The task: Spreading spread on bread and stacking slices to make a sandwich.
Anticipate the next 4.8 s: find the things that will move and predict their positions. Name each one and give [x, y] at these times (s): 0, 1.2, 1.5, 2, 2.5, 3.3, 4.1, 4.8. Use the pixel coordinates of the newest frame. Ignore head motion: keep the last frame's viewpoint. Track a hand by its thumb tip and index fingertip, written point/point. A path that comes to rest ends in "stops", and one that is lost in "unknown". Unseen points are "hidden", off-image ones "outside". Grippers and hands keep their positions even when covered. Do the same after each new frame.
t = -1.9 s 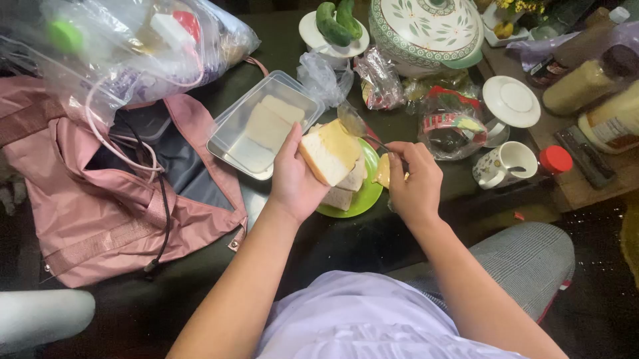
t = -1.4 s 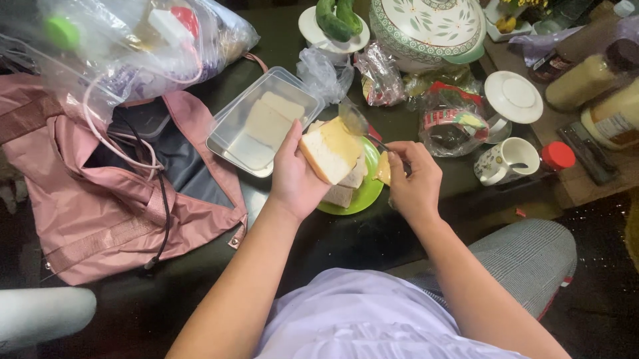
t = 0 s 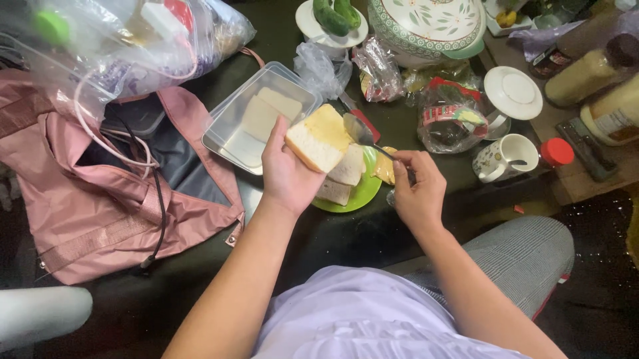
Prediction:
metal spoon: [374, 146] [372, 142] [368, 140] [366, 143] [371, 142] [360, 147] [371, 135] [377, 145]
right hand: [396, 162]/[397, 158] [385, 166]/[382, 163] [391, 157]/[389, 151] [387, 160]/[385, 153] [389, 161]/[388, 155] [385, 161]/[381, 155] [399, 154]/[396, 150] [399, 163]/[401, 158]

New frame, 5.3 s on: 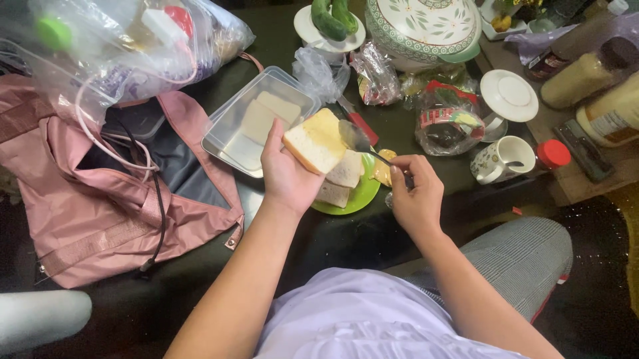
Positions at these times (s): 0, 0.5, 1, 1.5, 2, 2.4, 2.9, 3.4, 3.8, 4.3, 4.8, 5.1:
white bread slice: [316, 141] [316, 142] [335, 146] [332, 151] [335, 149] [337, 151] [335, 144] [331, 145] [328, 144] [326, 141] [328, 148] [318, 152]
metal spoon: [372, 153] [368, 145] [401, 115] [388, 110] [395, 105] [400, 105] [389, 96] [361, 106] [346, 109] [340, 111] [344, 110] [413, 108]
left hand: [273, 122]/[314, 113] [272, 121]/[314, 113] [288, 120]/[330, 117] [294, 118]/[328, 123] [295, 118]/[332, 123] [295, 122]/[340, 127] [288, 125]/[320, 118] [297, 116]/[330, 113] [303, 114]/[331, 111] [301, 116]/[328, 115] [319, 120]/[332, 124] [299, 128]/[318, 125]
right hand: [394, 169]/[395, 165] [387, 165]/[385, 164] [396, 139]/[378, 137] [385, 136]/[365, 123] [389, 132]/[371, 117] [394, 129]/[375, 114] [378, 134]/[364, 113] [355, 146]/[343, 121] [342, 151]/[335, 123] [337, 152]/[332, 124] [344, 151]/[335, 127] [401, 140]/[385, 134]

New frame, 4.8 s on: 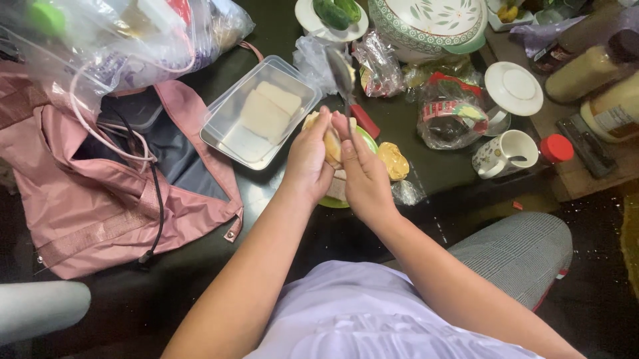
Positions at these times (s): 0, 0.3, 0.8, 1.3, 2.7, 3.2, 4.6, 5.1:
white bread slice: [329, 140] [318, 143] [302, 138] [297, 132] [339, 147] [353, 123] [333, 154] [352, 151]
metal spoon: [346, 100] [417, 99] [367, 158] [351, 161] hidden hidden hidden hidden
left hand: [321, 111]/[334, 115] [300, 118]/[319, 116] [279, 123]/[297, 118] [280, 122]/[292, 121] [341, 145]/[336, 140] [347, 143]/[341, 134] [341, 157]/[337, 147] [357, 162]/[352, 147]
right hand: [345, 143]/[337, 118] [403, 132]/[387, 125] [382, 175]/[380, 166] [366, 175]/[368, 156] [346, 155]/[343, 150] [365, 130]/[357, 127] [349, 144]/[343, 140] [361, 148]/[360, 141]

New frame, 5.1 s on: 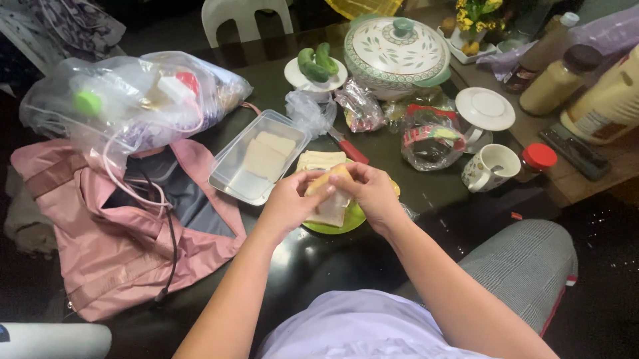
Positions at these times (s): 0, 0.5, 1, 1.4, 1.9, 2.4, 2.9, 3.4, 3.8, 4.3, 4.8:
white bread slice: [327, 182] [330, 174] [322, 175] [315, 177] [314, 181] [307, 182] [288, 179] [250, 171] [228, 193] [238, 189] [238, 189]
clear plastic container lid: [260, 156] [260, 156] [260, 156] [260, 156] [252, 156] [248, 157] [242, 147] [211, 129] [206, 138] [200, 145] [221, 150]
left hand: [331, 191]/[327, 179] [326, 180]/[321, 169] [325, 186]/[317, 166] [319, 186]/[310, 168] [218, 178]/[204, 176] [232, 186]/[220, 187] [217, 171]/[221, 173] [187, 175]/[192, 172] [179, 181]/[185, 178] [179, 186]/[186, 183] [204, 192]/[208, 189]
right hand: [334, 178]/[334, 173] [337, 177]/[336, 166] [337, 176]/[335, 162] [323, 184]/[319, 164] [324, 180]/[323, 163] [318, 179]/[316, 165] [303, 171]/[306, 167] [268, 171]/[269, 160] [240, 187]/[244, 182] [250, 195]/[250, 190] [280, 170]/[271, 166]

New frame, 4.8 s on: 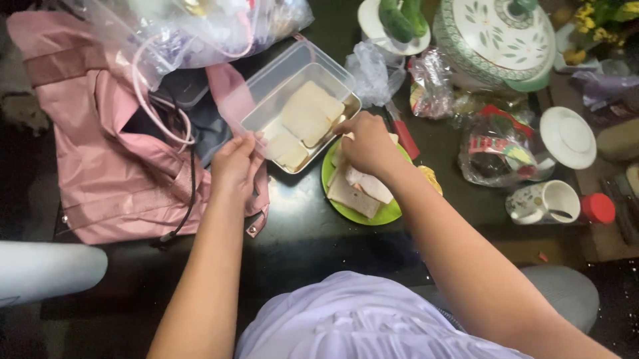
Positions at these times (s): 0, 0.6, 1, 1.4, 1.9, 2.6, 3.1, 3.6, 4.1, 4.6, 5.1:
metal spoon: [429, 209] [429, 209] [404, 178] [421, 189] [437, 164] [445, 170] [459, 191] [475, 233] stops
clear plastic container lid: [288, 98] [309, 117] [329, 125] stops
white bread slice: [369, 185] [369, 185] [369, 185] [381, 165] [382, 164] [395, 164] [352, 128] [362, 144] [363, 156] [374, 159] [388, 150]
plastic bag of yellow spread: [430, 181] [430, 181] [430, 181] [430, 181] [430, 181] [430, 181] [430, 181] [430, 181] [424, 181] [438, 188] [451, 160]
left hand: [250, 137]/[254, 134] [277, 152]/[252, 141] [305, 148]/[284, 122] [369, 171]/[356, 149] [366, 164]/[357, 153] [396, 172]/[394, 164] [324, 117]/[342, 115] [349, 135]/[357, 133] [351, 149]/[358, 146] [360, 149]/[368, 145] [377, 143]/[391, 137]
right hand: [347, 140]/[336, 132] [420, 163]/[418, 154] [407, 192]/[420, 184] [408, 191]/[409, 183] [420, 178]/[418, 171] [415, 181]/[412, 174] [403, 183]/[408, 178] [434, 181]/[436, 171] [421, 178]/[435, 182] [451, 177]/[446, 176] [476, 132]/[453, 137]

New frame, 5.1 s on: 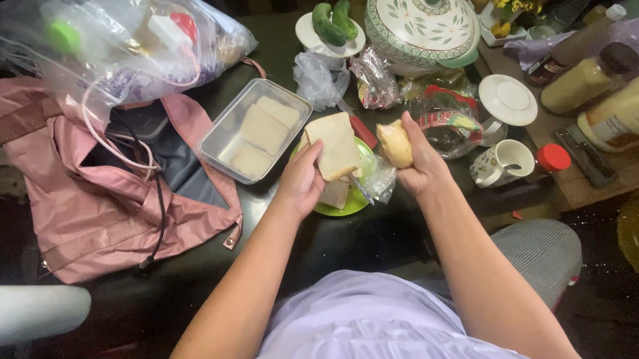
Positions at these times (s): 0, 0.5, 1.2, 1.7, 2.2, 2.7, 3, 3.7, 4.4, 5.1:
white bread slice: [333, 146] [330, 145] [349, 155] [353, 158] [351, 160] [341, 153] [342, 155] [338, 153] [307, 153] [302, 150]
plastic bag of yellow spread: [394, 144] [370, 131] [361, 111] [361, 110] [362, 111] [361, 116] [366, 113] [370, 115] [399, 162] [387, 167]
left hand: [319, 140]/[333, 133] [318, 142]/[332, 135] [338, 149]/[353, 146] [350, 166]/[353, 153] [346, 175]/[350, 155] [337, 169]/[342, 151] [337, 171]/[342, 152] [331, 170]/[338, 148] [311, 168]/[304, 142] [281, 140]/[299, 129]
right hand: [408, 113]/[390, 122] [388, 110]/[362, 121] [377, 99]/[377, 101] [376, 99]/[380, 106] [378, 97]/[384, 105] [375, 106]/[382, 111] [385, 98]/[391, 104] [389, 104]/[396, 108] [412, 154]/[409, 154] [393, 168]/[404, 156]

